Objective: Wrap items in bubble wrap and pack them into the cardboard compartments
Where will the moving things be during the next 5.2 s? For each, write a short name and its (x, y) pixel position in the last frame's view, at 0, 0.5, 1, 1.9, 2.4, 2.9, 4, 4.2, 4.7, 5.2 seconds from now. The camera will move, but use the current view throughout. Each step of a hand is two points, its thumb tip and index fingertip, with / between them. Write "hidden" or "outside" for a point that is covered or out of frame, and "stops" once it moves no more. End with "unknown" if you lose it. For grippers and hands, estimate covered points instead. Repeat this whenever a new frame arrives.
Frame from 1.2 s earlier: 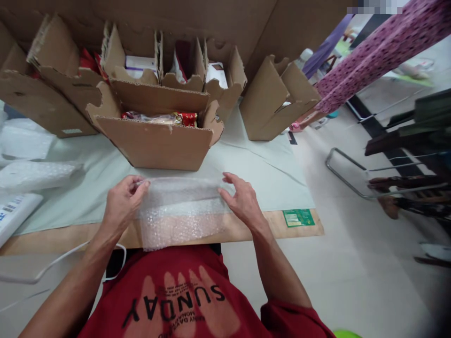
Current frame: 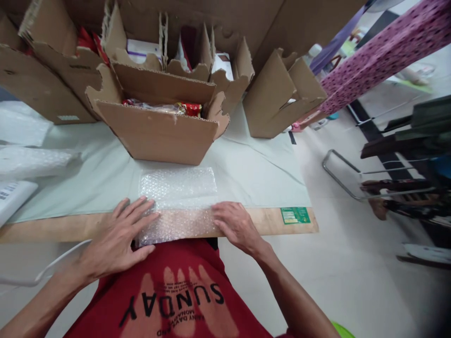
clear bubble wrap sheet: (179, 204) (182, 203) (182, 200) (188, 196) (183, 197) (178, 207) (169, 198) (168, 201) (168, 190) (186, 203)
left hand: (152, 237)/(161, 212) (162, 201)/(159, 176) (164, 225)/(165, 195) (156, 190)/(154, 193) (152, 188)/(149, 175) (162, 219)/(178, 207) (165, 223)/(166, 207) (156, 210)/(159, 202) (154, 201)/(149, 191) (178, 207)/(182, 196)
right hand: (214, 217)/(205, 212) (209, 201)/(213, 180) (216, 231)/(216, 203) (225, 194)/(222, 189) (211, 195)/(211, 192) (193, 228)/(188, 220) (185, 211)/(177, 209) (180, 201)/(176, 196) (179, 195)/(171, 190) (183, 212)/(181, 191)

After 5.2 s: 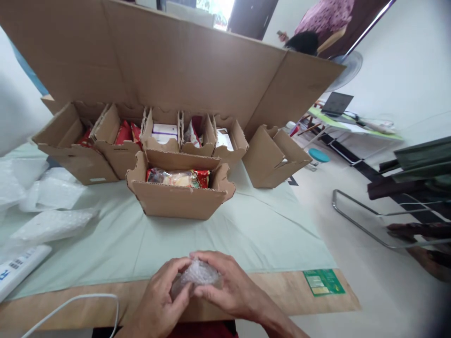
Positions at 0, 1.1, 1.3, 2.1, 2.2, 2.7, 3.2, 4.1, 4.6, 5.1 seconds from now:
clear bubble wrap sheet: (196, 275) (198, 196) (205, 187) (210, 182) (237, 206) hidden hidden hidden hidden hidden
cardboard box with a snack bag: (179, 191) (179, 191) (179, 191) (153, 170) (198, 186) (273, 218) (269, 196) (250, 153) stops
cardboard box with a white carton: (229, 140) (229, 140) (229, 140) (229, 140) (229, 140) (229, 140) (229, 140) (229, 140) (232, 170) (266, 238)
left hand: (187, 279)/(192, 265) (165, 211)/(174, 193) (160, 208)/(124, 176) (137, 205)/(119, 180) (164, 217)/(148, 190) (242, 209)/(234, 184) (258, 210)/(246, 195) (243, 193)/(235, 185) (211, 219)/(204, 202) (220, 240)/(214, 214)
right hand: (194, 288)/(190, 258) (207, 192)/(206, 199) (236, 183)/(232, 182) (224, 211)/(223, 199) (246, 225)/(243, 216) (287, 277)/(314, 257) (265, 231)/(292, 215) (254, 179)/(255, 176) (245, 180)/(239, 178) (286, 279)/(289, 259)

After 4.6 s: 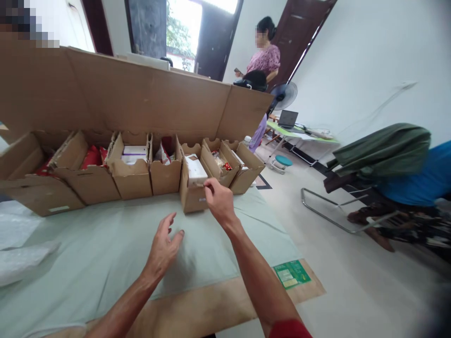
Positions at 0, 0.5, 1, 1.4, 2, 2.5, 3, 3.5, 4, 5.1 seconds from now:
cardboard box with a white carton: (195, 180) (227, 239) (145, 195) (148, 190) stops
clear bubble wrap sheet: (16, 226) (16, 226) (16, 226) (16, 226) (16, 226) (4, 227) (32, 215) (65, 256) (67, 299) outside
crumpled bubble wrap piece: (23, 263) (23, 263) (23, 263) (23, 263) (23, 263) (23, 263) (23, 263) (23, 263) (7, 265) (65, 203)
left hand: (181, 229)/(176, 214) (189, 248)/(183, 224) (125, 213)/(119, 201) (124, 234)/(114, 217) (121, 301)/(125, 271) (108, 305)/(119, 276) (54, 297)/(67, 281) (17, 273)/(32, 269) (14, 319)/(40, 308) outside
right hand: (207, 188)/(203, 187) (249, 274)/(253, 255) (175, 208)/(177, 194) (181, 214)/(184, 206) outside (11, 218)/(7, 214) (60, 197)/(63, 203) (101, 240)/(99, 241) (15, 256)/(11, 251) (31, 215)/(49, 222)

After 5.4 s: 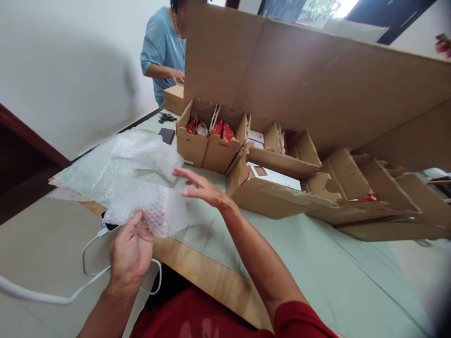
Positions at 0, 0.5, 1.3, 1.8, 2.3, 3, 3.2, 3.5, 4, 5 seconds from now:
clear bubble wrap sheet: (147, 208) (223, 232) (262, 256) (260, 264) (252, 259) (256, 257) (245, 255) (248, 256) (248, 253) (261, 262)
left hand: (143, 208)/(146, 209) (191, 221)/(188, 216) (236, 231)/(225, 219) (235, 249)/(236, 251) (211, 259)/(210, 262) (229, 254)/(231, 243) (245, 258)/(246, 237) (236, 252)/(234, 230) (240, 250)/(239, 229) (215, 258)/(220, 251)
right hand: (179, 190)/(172, 176) (255, 245)/(262, 251) (292, 260)/(290, 257) (283, 272)/(273, 268) (272, 260)/(268, 245) (292, 254)/(292, 239) (253, 261)/(253, 239) (286, 271)/(291, 254) (304, 268)/(309, 254) (325, 314)/(306, 297)

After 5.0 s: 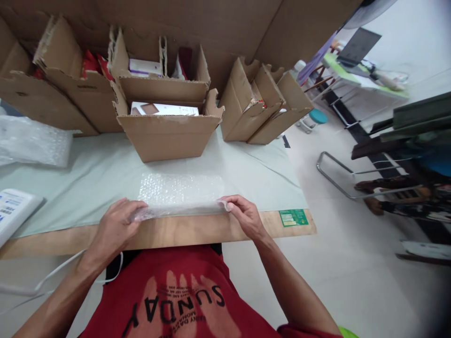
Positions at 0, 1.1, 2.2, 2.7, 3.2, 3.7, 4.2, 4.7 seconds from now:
clear bubble wrap sheet: (182, 195) (187, 203) (177, 195) (174, 200) (175, 195) (190, 212) (228, 73) (210, 105)
left hand: (140, 214)/(148, 206) (155, 182)/(155, 167) (166, 212)/(161, 193) (166, 217)/(169, 209) (158, 208)/(154, 198) (182, 215)/(187, 208) (178, 198)/(179, 189) (174, 200)/(180, 198)
right hand: (229, 206)/(220, 202) (217, 219)/(218, 194) (194, 220)/(183, 209) (191, 211)/(185, 203) (184, 203)/(177, 198) (189, 226)/(188, 191) (238, 82)/(244, 58) (220, 102)/(220, 101)

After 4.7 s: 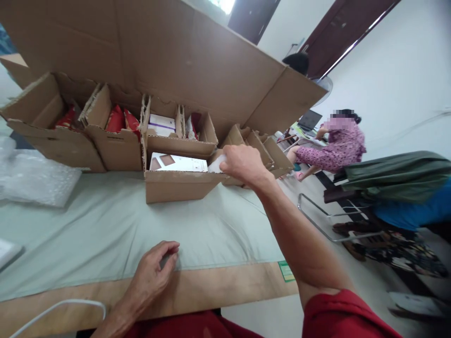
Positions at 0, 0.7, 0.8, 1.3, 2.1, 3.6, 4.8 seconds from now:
cardboard box with a white carton: (182, 174) (182, 174) (182, 174) (182, 175) (221, 204) (203, 187) (226, 156)
left hand: (176, 253)/(181, 248) (166, 214)/(150, 194) (164, 211)/(143, 190) (171, 195)/(151, 169) (191, 248)/(175, 210) (209, 258)/(198, 223) (234, 209)/(233, 190)
right hand: (225, 162)/(224, 159) (215, 170)/(209, 168) (218, 168)/(213, 167) (214, 186)/(212, 178) (257, 224)/(253, 219) (233, 190)/(238, 173) (234, 194)/(229, 189)

